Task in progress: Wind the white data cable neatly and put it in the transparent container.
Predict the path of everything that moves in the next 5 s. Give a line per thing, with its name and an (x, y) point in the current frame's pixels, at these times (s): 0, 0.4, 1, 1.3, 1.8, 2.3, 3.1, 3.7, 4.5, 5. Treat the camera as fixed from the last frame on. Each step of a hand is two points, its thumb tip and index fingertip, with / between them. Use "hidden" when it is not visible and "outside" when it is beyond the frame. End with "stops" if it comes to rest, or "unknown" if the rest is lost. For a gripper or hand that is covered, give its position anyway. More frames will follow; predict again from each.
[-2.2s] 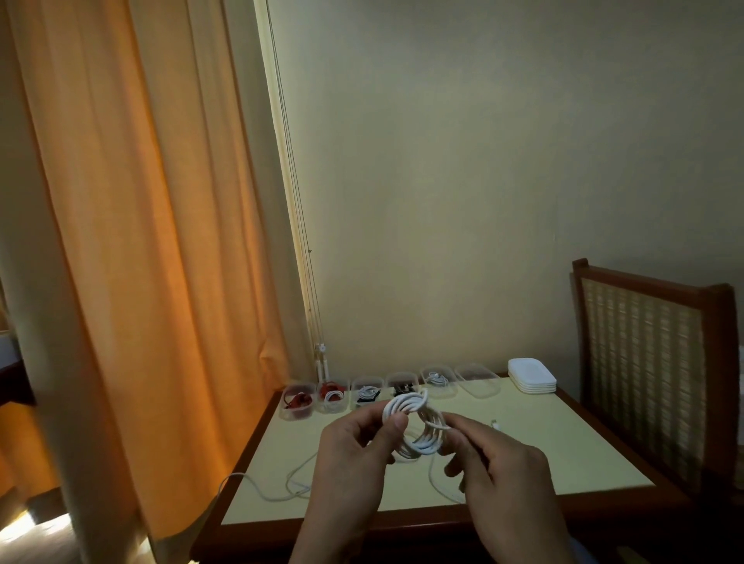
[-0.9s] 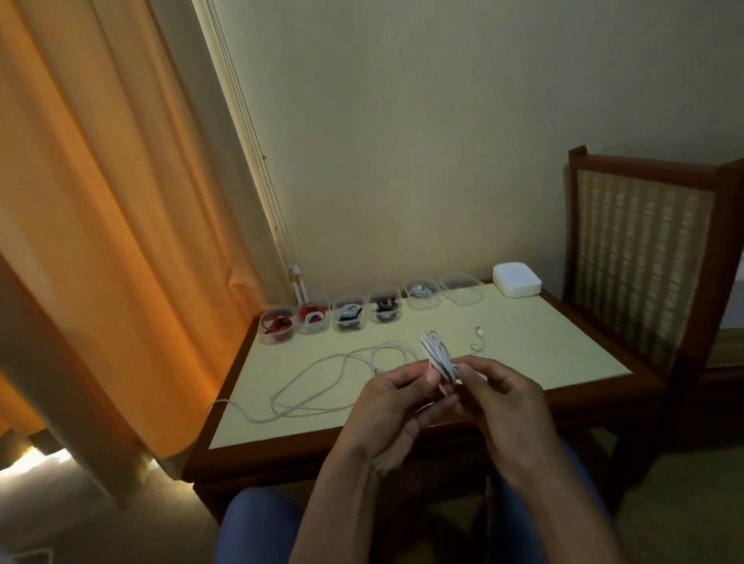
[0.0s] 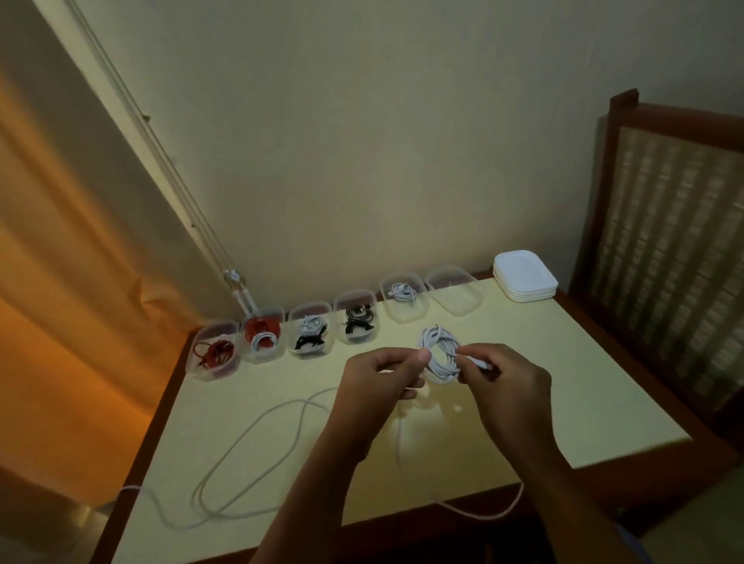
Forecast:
white data cable: (441, 354) (412, 298) (404, 304) (406, 307) stops
white data cable: (256, 423) (256, 423) (256, 423) (256, 423) (256, 423) (358, 372) (329, 295) (419, 265) (366, 207) (315, 426)
left hand: (423, 353)/(425, 356) (406, 300)/(404, 298) (396, 299)/(391, 295) (396, 296)/(391, 296) (374, 335)/(378, 333) (329, 385)/(331, 388) (298, 296)/(313, 299) (235, 310)/(245, 324) (122, 334)/(159, 363) unknown
right hand: (463, 361)/(459, 351) (426, 296)/(428, 290) (412, 294)/(408, 295) (415, 296)/(408, 299) (414, 343)/(412, 340) (382, 368)/(378, 374) (343, 308)/(340, 314) (443, 263)/(461, 248) (493, 241)/(507, 222) (325, 536)/outside

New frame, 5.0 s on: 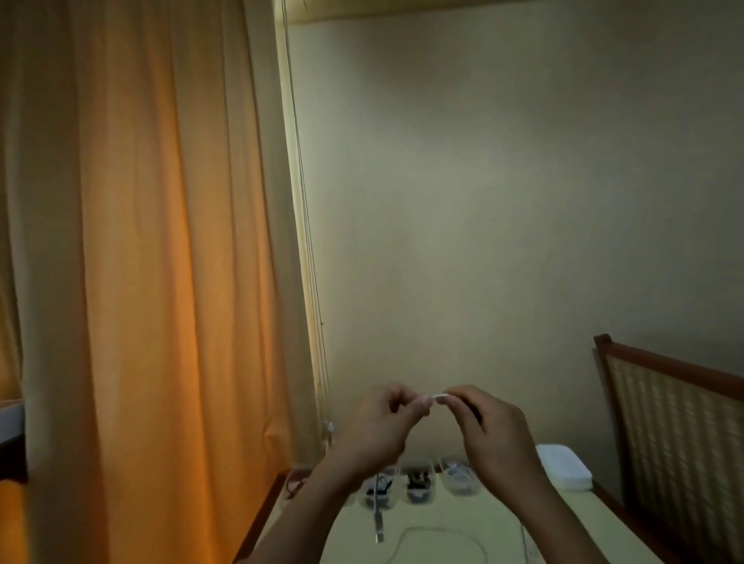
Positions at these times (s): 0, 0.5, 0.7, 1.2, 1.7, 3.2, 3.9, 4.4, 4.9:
white data cable: (439, 397) (440, 397) (436, 400) (409, 457) (418, 477) (433, 504) (417, 485) (413, 466) (440, 519)
left hand: (429, 392)/(432, 410) (417, 389)/(428, 414) (412, 409)/(422, 430) (401, 405)/(413, 389) (412, 472)/(429, 496) (418, 501)/(445, 522) (417, 483)/(445, 480) (412, 476)/(430, 457) (423, 530)/(449, 551)
right hand: (447, 393)/(434, 399) (443, 406)/(433, 386) (454, 399)/(443, 411) (422, 481)/(414, 486) (437, 449)/(426, 444) (440, 509)/(441, 502) (432, 480)/(424, 495) (444, 530)/(445, 535) (452, 482)/(444, 477)

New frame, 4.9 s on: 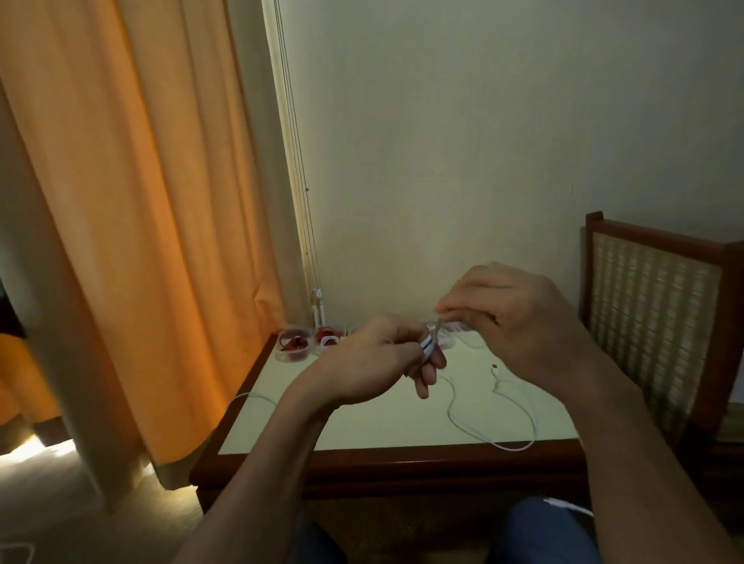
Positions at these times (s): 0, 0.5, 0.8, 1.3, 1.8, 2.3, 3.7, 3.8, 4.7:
white data cable: (430, 343) (405, 306) (404, 342) (448, 411) (404, 341) (422, 350) (448, 381) stops
left hand: (414, 350)/(438, 365) (412, 311)/(429, 292) (411, 352)/(432, 352) (436, 429)/(463, 439) (412, 348)/(428, 334) (421, 376)/(442, 362) (439, 397)/(458, 405) (445, 395)/(466, 398) (463, 379)/(464, 382)
right hand: (449, 305)/(440, 304) (421, 343)/(411, 359) (451, 378)/(450, 378) (466, 355)/(463, 338) (426, 391)/(417, 396) (456, 404)/(448, 390) (452, 385)/(445, 383) (456, 383)/(448, 379) (460, 375)/(450, 369)

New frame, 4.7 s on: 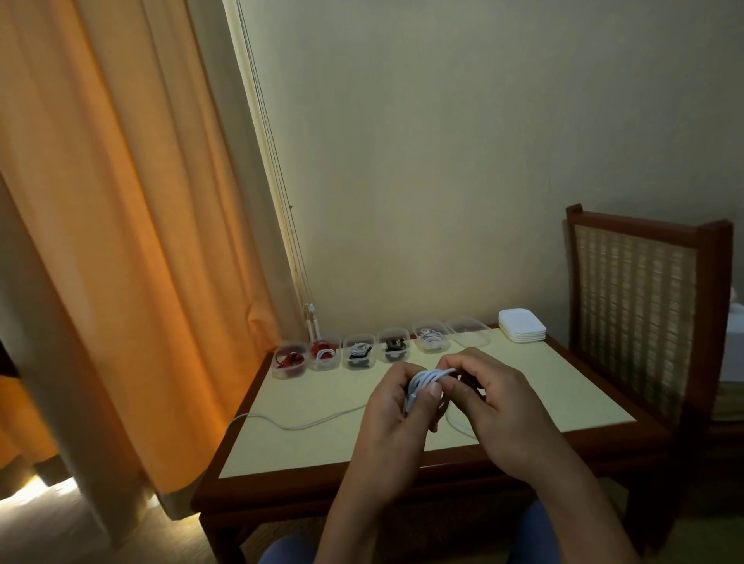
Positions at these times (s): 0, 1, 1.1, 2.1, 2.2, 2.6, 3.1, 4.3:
white data cable: (425, 386) (409, 384) (414, 389) (416, 385) (415, 383) (407, 375) (399, 374) (413, 360)
left hand: (440, 380)/(442, 384) (387, 374)/(405, 363) (391, 379)/(410, 375) (396, 379)/(403, 363) (396, 379)/(402, 363) (392, 374)/(400, 361) (380, 365)/(385, 348) (397, 356)/(396, 344)
right hand: (439, 377)/(429, 372) (440, 382)/(425, 375) (447, 376)/(435, 360) (444, 367)/(411, 378) (417, 396)/(408, 374) (418, 382)/(418, 347) (448, 374)/(437, 368) (434, 368)/(433, 354)

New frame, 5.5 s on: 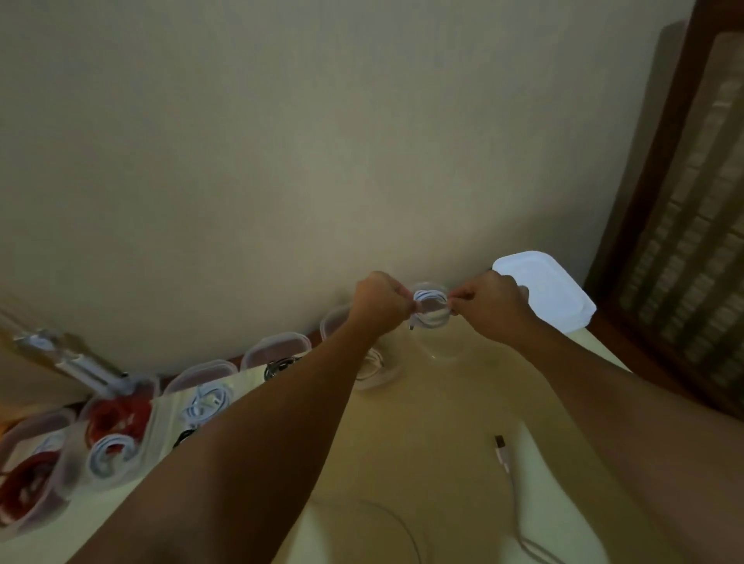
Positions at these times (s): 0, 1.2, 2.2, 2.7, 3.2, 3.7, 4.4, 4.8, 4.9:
white data cable: (431, 307) (431, 314) (433, 330) stops
white data cable: (389, 514) (389, 514) (359, 421) outside hidden hidden hidden hidden hidden
left hand: (419, 304)/(410, 305) (398, 314)/(407, 311) outside unknown
right hand: (455, 298)/(452, 310) (459, 322)/(451, 306) (418, 514)/(392, 530) unknown

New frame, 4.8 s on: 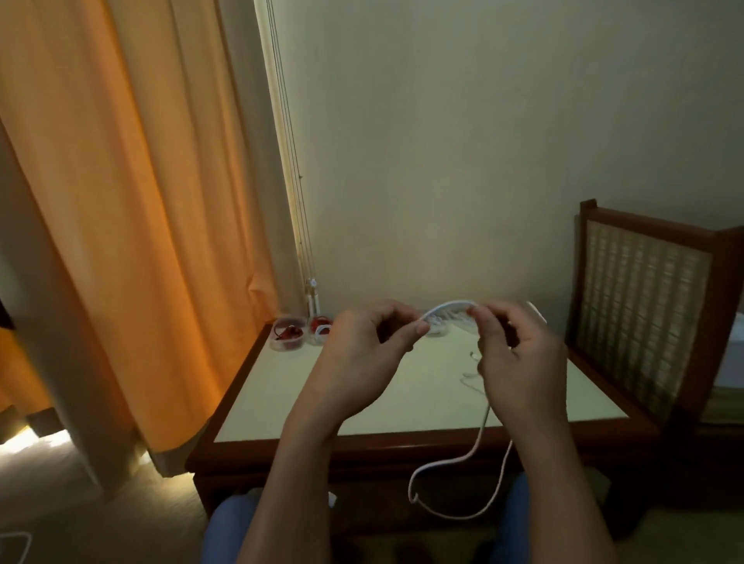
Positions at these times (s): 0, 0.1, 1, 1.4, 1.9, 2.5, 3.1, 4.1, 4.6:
white data cable: (451, 303) (476, 292) (466, 317) (469, 320) (429, 340) (426, 274) (407, 264) (418, 280) (386, 263)
left hand: (422, 320)/(426, 324) (412, 336)/(417, 347) (409, 364)/(420, 380) (411, 355)/(429, 370) (425, 257)/(437, 241) (423, 268)/(446, 293) (416, 263)/(439, 262) (418, 271)/(428, 294) (385, 259)/(406, 248)
right hand: (480, 308)/(471, 307) (520, 297)/(505, 295) (505, 318)/(492, 318) (522, 330)/(517, 321) (440, 358)/(434, 361) (441, 247)/(427, 250) (426, 310)/(431, 319) (415, 216)/(418, 222) (409, 329)/(411, 340)

